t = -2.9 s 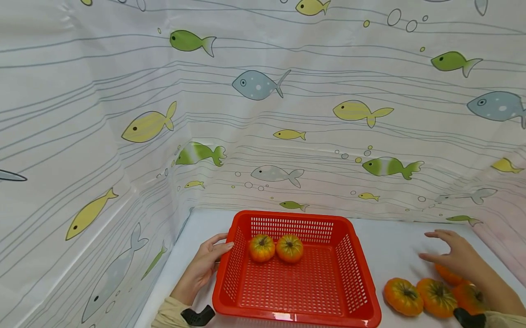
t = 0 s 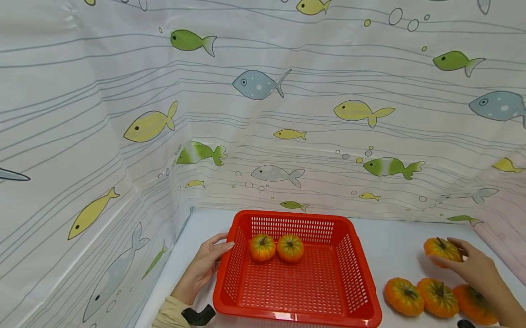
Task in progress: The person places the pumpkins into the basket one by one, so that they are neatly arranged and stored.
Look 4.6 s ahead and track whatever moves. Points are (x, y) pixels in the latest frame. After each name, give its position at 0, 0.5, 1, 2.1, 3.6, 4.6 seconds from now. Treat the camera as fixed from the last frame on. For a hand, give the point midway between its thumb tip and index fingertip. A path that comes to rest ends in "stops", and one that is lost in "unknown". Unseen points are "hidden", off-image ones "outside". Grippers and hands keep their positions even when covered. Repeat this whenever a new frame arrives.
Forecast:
small orange pumpkin: (443, 252) (430, 247) (411, 243) (381, 235) (334, 236) (319, 235)
right hand: (440, 248) (425, 243) (405, 240) (373, 234) (326, 239) (310, 238)

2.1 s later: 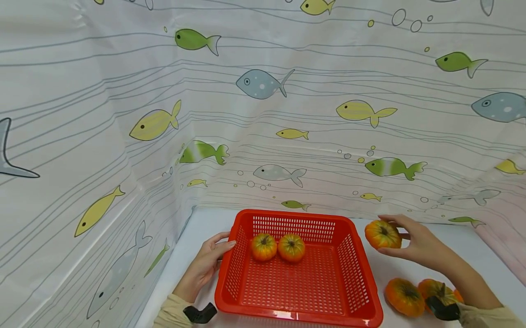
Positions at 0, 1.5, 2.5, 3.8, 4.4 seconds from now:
small orange pumpkin: (383, 235) (336, 236) (321, 235) (317, 250) (317, 251)
right hand: (374, 234) (327, 238) (312, 237) (308, 253) (308, 255)

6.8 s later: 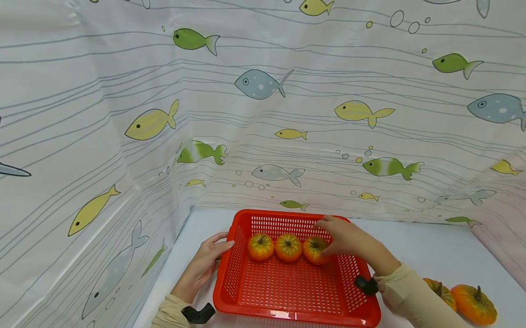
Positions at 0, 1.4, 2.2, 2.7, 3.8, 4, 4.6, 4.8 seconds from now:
small orange pumpkin: hidden (402, 297) (402, 297) (402, 297) (401, 294) (401, 294) (400, 288) (400, 285)
right hand: (313, 244) (347, 244) (374, 263) (385, 280) (387, 298) (386, 298) (386, 290) (386, 285)

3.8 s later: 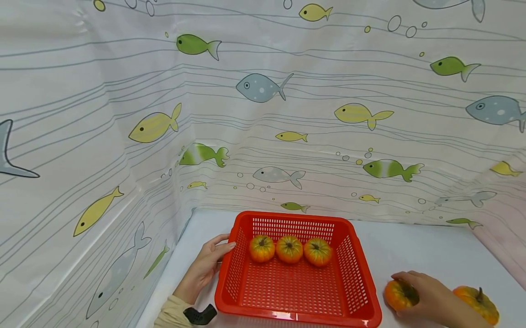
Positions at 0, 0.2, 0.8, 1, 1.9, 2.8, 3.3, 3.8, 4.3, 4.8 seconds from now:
small orange pumpkin: (402, 295) (402, 295) (401, 289) (401, 286) (396, 271) (377, 254) (358, 251) (340, 254) (326, 256) (311, 259)
right hand: (388, 299) (388, 299) (387, 291) (387, 287) (383, 270) (365, 254) (346, 253) (327, 257) (314, 260) (301, 263)

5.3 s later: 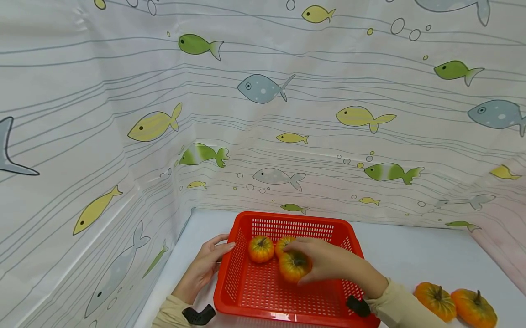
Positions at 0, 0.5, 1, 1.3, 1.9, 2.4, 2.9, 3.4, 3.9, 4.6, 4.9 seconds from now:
small orange pumpkin: (294, 266) (281, 272) (268, 280) (262, 283) (258, 283) stops
right hand: (285, 269) (272, 276) (258, 283) (253, 286) (249, 286) (249, 285) (249, 285) (250, 282) (253, 279) (264, 262) (274, 257)

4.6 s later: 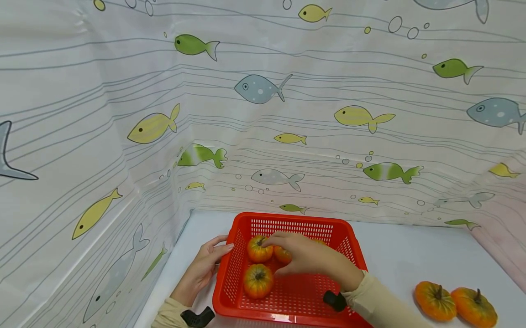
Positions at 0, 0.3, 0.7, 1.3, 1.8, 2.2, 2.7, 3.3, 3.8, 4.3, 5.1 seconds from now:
small orange pumpkin: (435, 302) (435, 302) (435, 302) (435, 302) (435, 302) (435, 302) (435, 302) (435, 302) (431, 298) (431, 297) (420, 286)
right hand: (263, 263) (273, 259) (290, 254) (320, 249) (344, 252) (364, 261) (391, 276) (408, 295) (416, 302) (419, 303) (407, 286)

